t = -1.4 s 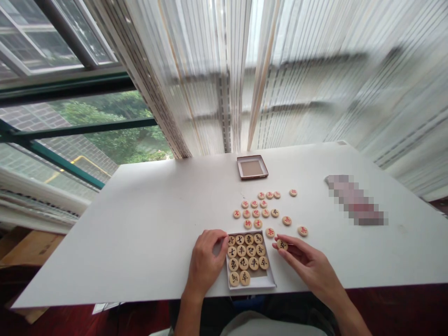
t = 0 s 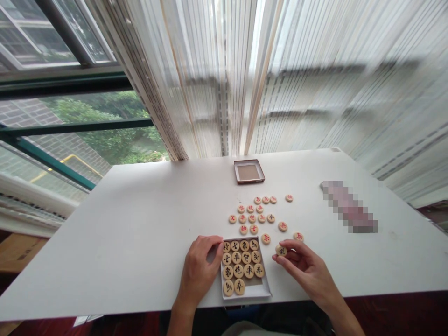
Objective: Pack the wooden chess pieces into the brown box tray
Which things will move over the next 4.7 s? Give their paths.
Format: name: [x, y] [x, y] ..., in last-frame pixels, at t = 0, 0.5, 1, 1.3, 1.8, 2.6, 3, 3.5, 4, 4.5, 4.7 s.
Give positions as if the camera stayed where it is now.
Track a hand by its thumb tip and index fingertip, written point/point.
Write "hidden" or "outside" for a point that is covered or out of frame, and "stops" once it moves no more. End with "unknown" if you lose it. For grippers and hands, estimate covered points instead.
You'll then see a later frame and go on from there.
right hand: [280, 259]/[281, 246] [281, 256]/[281, 246] [287, 251]/[281, 247] [285, 254]/[280, 247] [287, 252]/[280, 247] [283, 255]/[281, 246] [287, 250]/[280, 244] [285, 253]/[279, 242] stops

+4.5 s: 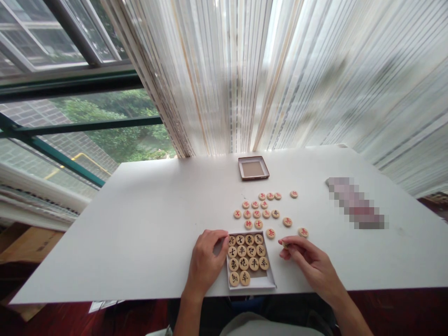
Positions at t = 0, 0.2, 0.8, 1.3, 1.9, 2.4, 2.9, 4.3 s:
round wooden chess piece with black character: [287, 245] [288, 246] [287, 250] [275, 253] [270, 265] [266, 269] [256, 277] [256, 278]
right hand: [290, 247]/[283, 243] [288, 249]/[282, 243] [290, 248]/[283, 245] [276, 259]/[270, 246] [270, 269]/[269, 268] [266, 271]/[265, 271] [255, 275]/[257, 279] [307, 246]/[300, 238]

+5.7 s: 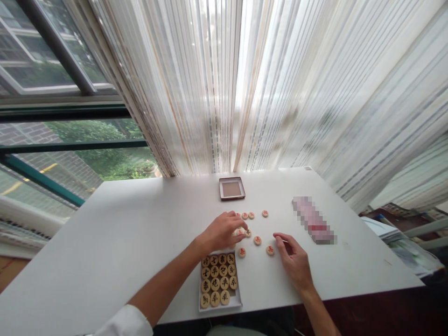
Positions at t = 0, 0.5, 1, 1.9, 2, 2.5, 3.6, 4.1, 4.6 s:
round wooden chess piece with black character: [248, 233] [249, 231] [249, 229] [262, 265] [262, 264] [261, 257] [262, 262] [260, 261] [259, 259]
left hand: [246, 237]/[248, 233] [252, 237]/[252, 232] [249, 234]/[251, 230] [254, 262]/[254, 247] [249, 259]/[248, 238] [247, 261]/[245, 236] [205, 261]/[207, 250] [206, 261]/[208, 253] [206, 261]/[208, 257]
right hand: [278, 239]/[275, 235] [278, 239]/[275, 236] [278, 239]/[274, 237] [265, 266]/[263, 260] [264, 265]/[262, 260] [262, 266]/[261, 255] [259, 266]/[259, 260] [260, 264]/[258, 256] [255, 265]/[254, 254]

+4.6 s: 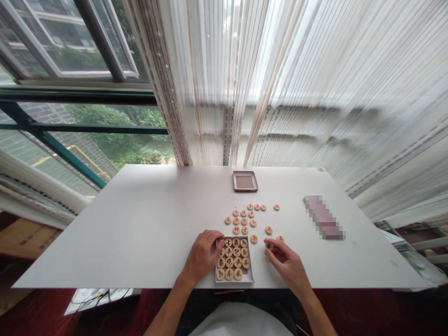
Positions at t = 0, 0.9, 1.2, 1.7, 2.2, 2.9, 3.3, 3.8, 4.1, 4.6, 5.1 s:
round wooden chess piece with black character: [270, 245] [269, 248] [269, 247] [269, 248] [268, 248] [265, 252] [258, 262] [249, 271] stops
right hand: [267, 250]/[265, 241] [266, 250]/[265, 248] [270, 247]/[266, 243] [267, 254]/[264, 243] [266, 253]/[265, 244] [263, 255]/[261, 249] [255, 265]/[254, 261] [248, 272]/[244, 275] [249, 272]/[245, 277] [249, 272]/[244, 278] [257, 261]/[251, 257]

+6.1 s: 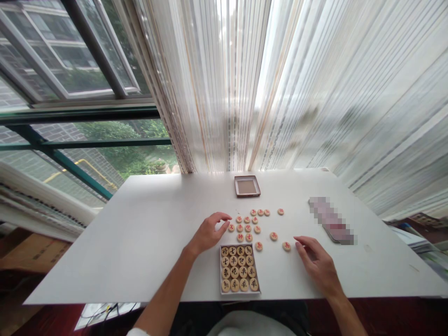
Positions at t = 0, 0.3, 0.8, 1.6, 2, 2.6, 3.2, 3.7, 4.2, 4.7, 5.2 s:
round wooden chess piece with red character: [240, 238] [240, 238] [240, 238] [240, 238] [240, 238] [239, 238] [239, 239] [235, 231] [250, 248] [266, 250] [266, 253]
left hand: [229, 223]/[233, 220] [242, 217]/[245, 214] [233, 225]/[235, 218] [242, 231]/[243, 230] [242, 241]/[242, 239] [239, 243]/[240, 238] [235, 244]/[242, 241] [235, 238]/[239, 233] [251, 255]/[257, 250] [233, 250]/[235, 249] [224, 259]/[226, 255]
right hand: [299, 245]/[296, 240] [298, 246]/[295, 241] [298, 246]/[296, 241] [299, 245]/[296, 241] [299, 245]/[296, 241] [299, 244]/[296, 240] [299, 244]/[296, 240] [301, 244]/[298, 239] [255, 251]/[256, 248] [265, 253]/[262, 244] [267, 258]/[265, 247]

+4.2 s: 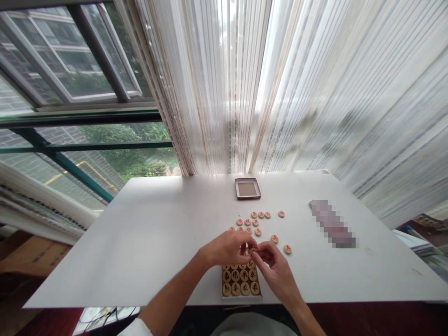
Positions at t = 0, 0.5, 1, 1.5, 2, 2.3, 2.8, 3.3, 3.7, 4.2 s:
round wooden chess piece with red character: [251, 250] [266, 252] [266, 256] [266, 256] [266, 253] [267, 256] [262, 257] [248, 258] [249, 260] [221, 248]
left hand: [251, 258]/[257, 252] [233, 253]/[235, 252] [224, 261]/[226, 258] [221, 261]/[224, 255] [222, 261]/[224, 254] [221, 260]/[223, 252] [220, 258]/[224, 252] [244, 264]/[245, 256] [250, 264]/[249, 260] [220, 251]/[220, 246]
right hand: [255, 254]/[257, 251] [266, 255]/[263, 246] [267, 261]/[265, 249] [266, 260]/[269, 254] [266, 258]/[263, 250] [266, 260]/[264, 248] [263, 264]/[260, 250] [254, 264]/[247, 250] [254, 268]/[249, 258] [258, 265]/[253, 261]

